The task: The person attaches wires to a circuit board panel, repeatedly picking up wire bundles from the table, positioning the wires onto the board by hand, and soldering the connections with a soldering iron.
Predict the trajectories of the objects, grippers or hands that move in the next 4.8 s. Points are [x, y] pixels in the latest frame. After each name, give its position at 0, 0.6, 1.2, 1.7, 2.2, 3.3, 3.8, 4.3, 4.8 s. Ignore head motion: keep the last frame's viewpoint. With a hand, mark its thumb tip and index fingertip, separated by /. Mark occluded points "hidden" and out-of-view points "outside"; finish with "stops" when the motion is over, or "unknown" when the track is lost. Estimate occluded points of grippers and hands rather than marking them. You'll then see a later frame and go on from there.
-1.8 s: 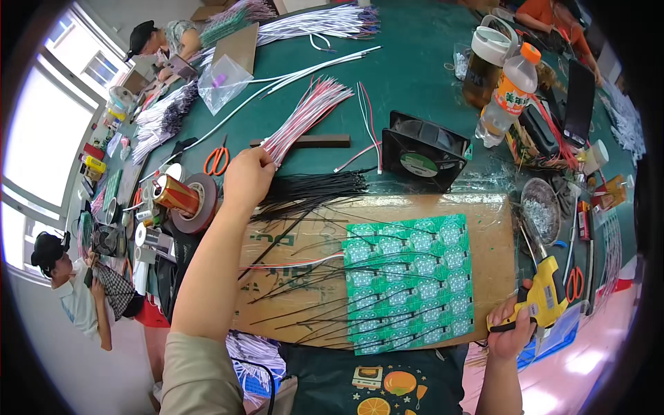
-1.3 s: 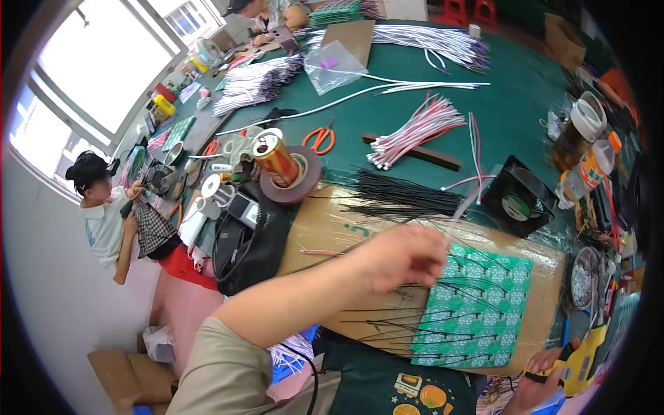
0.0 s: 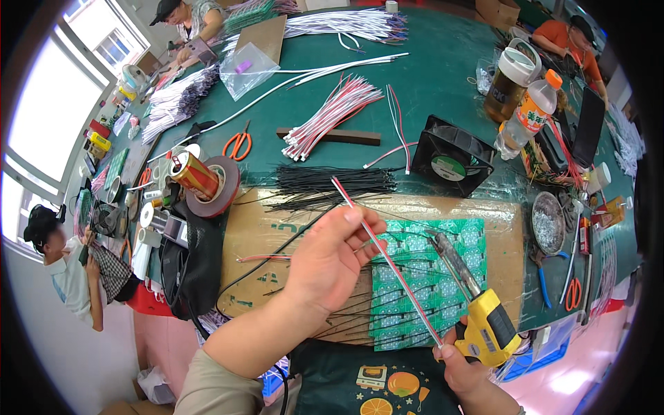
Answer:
yellow soldering gun: [486, 320] [482, 317] [479, 309] [476, 312] [476, 315] [480, 311] [476, 315] stops
red and white connector wire: [388, 261] [369, 212] [340, 244] stops
left hand: [350, 211]/[366, 215] [359, 222]/[362, 195] [378, 257]/[397, 246] stops
right hand: [441, 349]/[464, 315] [448, 353]/[460, 312] [456, 345]/[457, 346] [456, 344]/[456, 348] [451, 352]/[453, 328] [458, 348]/[456, 323] [452, 351]/[452, 326] stops

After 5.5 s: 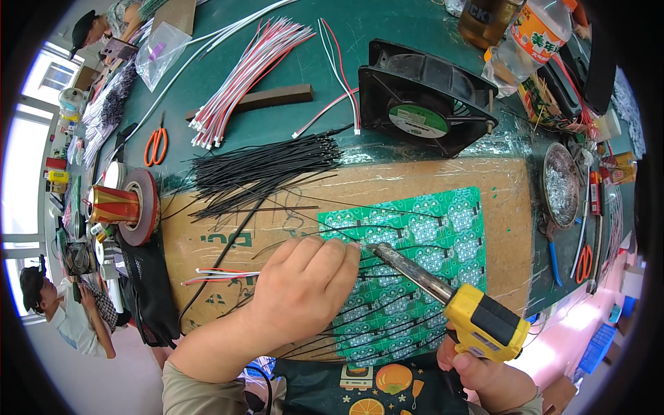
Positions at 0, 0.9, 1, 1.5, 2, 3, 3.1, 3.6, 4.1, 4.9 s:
yellow soldering gun: [474, 314] [487, 301] [491, 300] [521, 307] [529, 309] [503, 320] [505, 320] [485, 332] [497, 325] [493, 309]
red and white connector wire: hidden hidden hidden hidden [241, 78] [375, 247] [376, 211] [365, 280] [247, 365] [309, 252]
left hand: [339, 271]/[354, 248] [279, 202]/[280, 193] [284, 197]/[284, 189] [221, 134]/[212, 123] [204, 133]/[194, 133] [427, 355]/[435, 344] [423, 344]/[430, 337] [287, 205]/[308, 196] [116, 314]/[99, 201] [373, 250]/[396, 238]
right hand: [446, 364]/[445, 329] [459, 353]/[455, 303] [463, 353]/[459, 302] [491, 353]/[488, 303] [498, 356]/[494, 305] [432, 362]/[452, 333] [438, 359]/[447, 346] [433, 365]/[438, 356] [443, 364]/[459, 325] [465, 358]/[463, 323]

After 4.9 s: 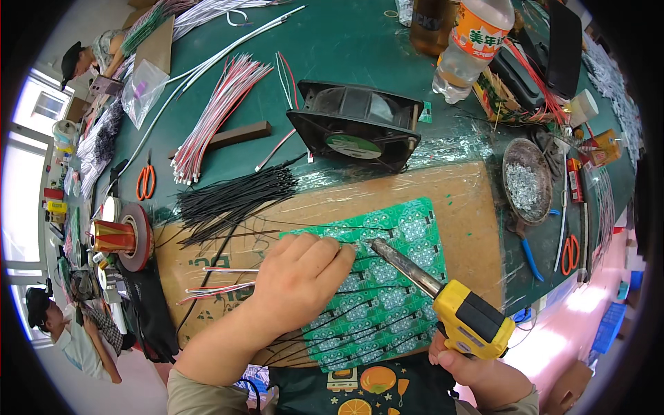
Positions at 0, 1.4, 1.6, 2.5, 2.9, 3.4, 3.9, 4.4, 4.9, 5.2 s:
yellow soldering gun: [463, 311] [463, 310] [467, 310] [462, 309] [463, 311] [461, 310] [501, 301] [575, 275] [554, 278] [556, 286]
left hand: [333, 264]/[350, 252] [338, 267]/[352, 255] [338, 267]/[352, 255] [337, 266]/[351, 253] [338, 267]/[351, 252] [338, 267]/[350, 252] [339, 267]/[353, 251] [337, 267]/[351, 252] [191, 166]/[187, 159] [188, 171]/[178, 173]
right hand: [435, 360]/[434, 326] [438, 355]/[440, 317] [439, 355]/[442, 315] [438, 352]/[441, 319] [439, 357]/[442, 319] [438, 354]/[441, 315] [473, 346]/[470, 304] [548, 297]/[552, 264] [525, 309]/[529, 268] [525, 318]/[529, 274]

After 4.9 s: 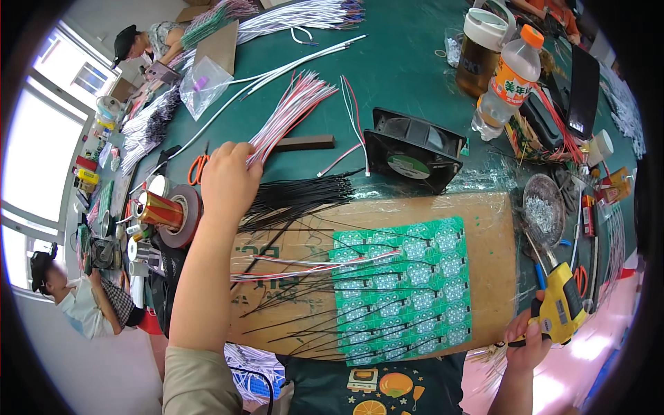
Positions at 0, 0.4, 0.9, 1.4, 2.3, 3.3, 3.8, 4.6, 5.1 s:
yellow soldering gun: [560, 298] [562, 304] [561, 321] [501, 324] [496, 330] [501, 317] stops
red and white connector wire: hidden [279, 125] [344, 198] [402, 249] [387, 281] [363, 255] stops
left hand: [257, 162]/[253, 155] [248, 167]/[238, 167] [304, 234]/[315, 232] [423, 332]/[444, 324] [333, 216]/[349, 206] [404, 261]/[425, 249] stops
right hand: [534, 323]/[539, 290] [533, 330]/[539, 295] [526, 352]/[535, 302] [442, 361]/[468, 317] [444, 360]/[469, 323] [479, 347]/[478, 342] [474, 349]/[474, 341] [477, 348]/[474, 338] [478, 348]/[476, 343]

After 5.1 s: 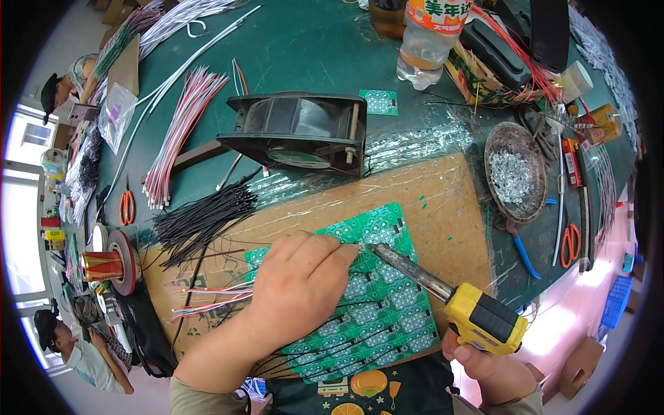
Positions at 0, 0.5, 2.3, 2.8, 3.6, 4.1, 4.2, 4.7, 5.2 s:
yellow soldering gun: [475, 311] [473, 311] [469, 311] [469, 311] [582, 282] [539, 333] [533, 342] [487, 372] [429, 361]
red and white connector wire: hidden hidden hidden hidden hidden hidden [172, 145] [233, 247] [287, 322]
right hand: [450, 350]/[449, 341] [446, 358]/[449, 319] [447, 350]/[446, 336] [447, 349]/[446, 334] [552, 307]/[559, 264] [494, 371]/[512, 303] [485, 381]/[505, 310] [414, 411]/[449, 339] [364, 386]/[371, 374]

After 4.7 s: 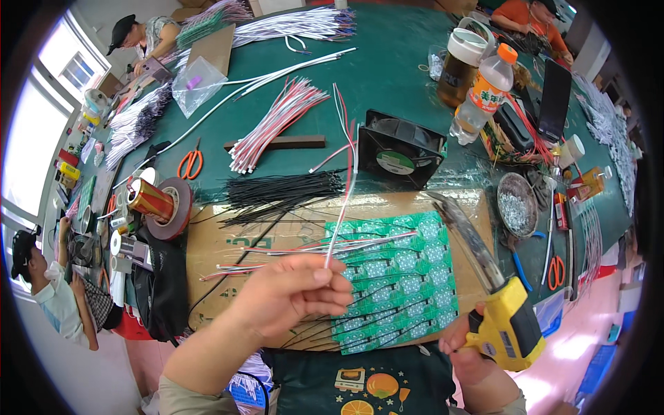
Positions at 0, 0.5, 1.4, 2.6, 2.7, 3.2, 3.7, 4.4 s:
yellow soldering gun: [506, 314] [466, 306] [431, 331] [430, 347] [428, 346] [429, 341] stops
red and white connector wire: [344, 202] [359, 276] [292, 302] [253, 287] stops
left hand: [321, 273]/[338, 266] [403, 333]/[416, 328] [221, 239]/[244, 218] [312, 295]/[323, 277] [313, 295]/[323, 277] [313, 294]/[323, 277] [314, 299]/[322, 277] [313, 292]/[323, 278]
right hand: [454, 356]/[475, 297] [414, 336]/[421, 324] [394, 363]/[397, 351] [399, 378]/[405, 375] [398, 379]/[403, 375] [401, 371]/[403, 370] stops

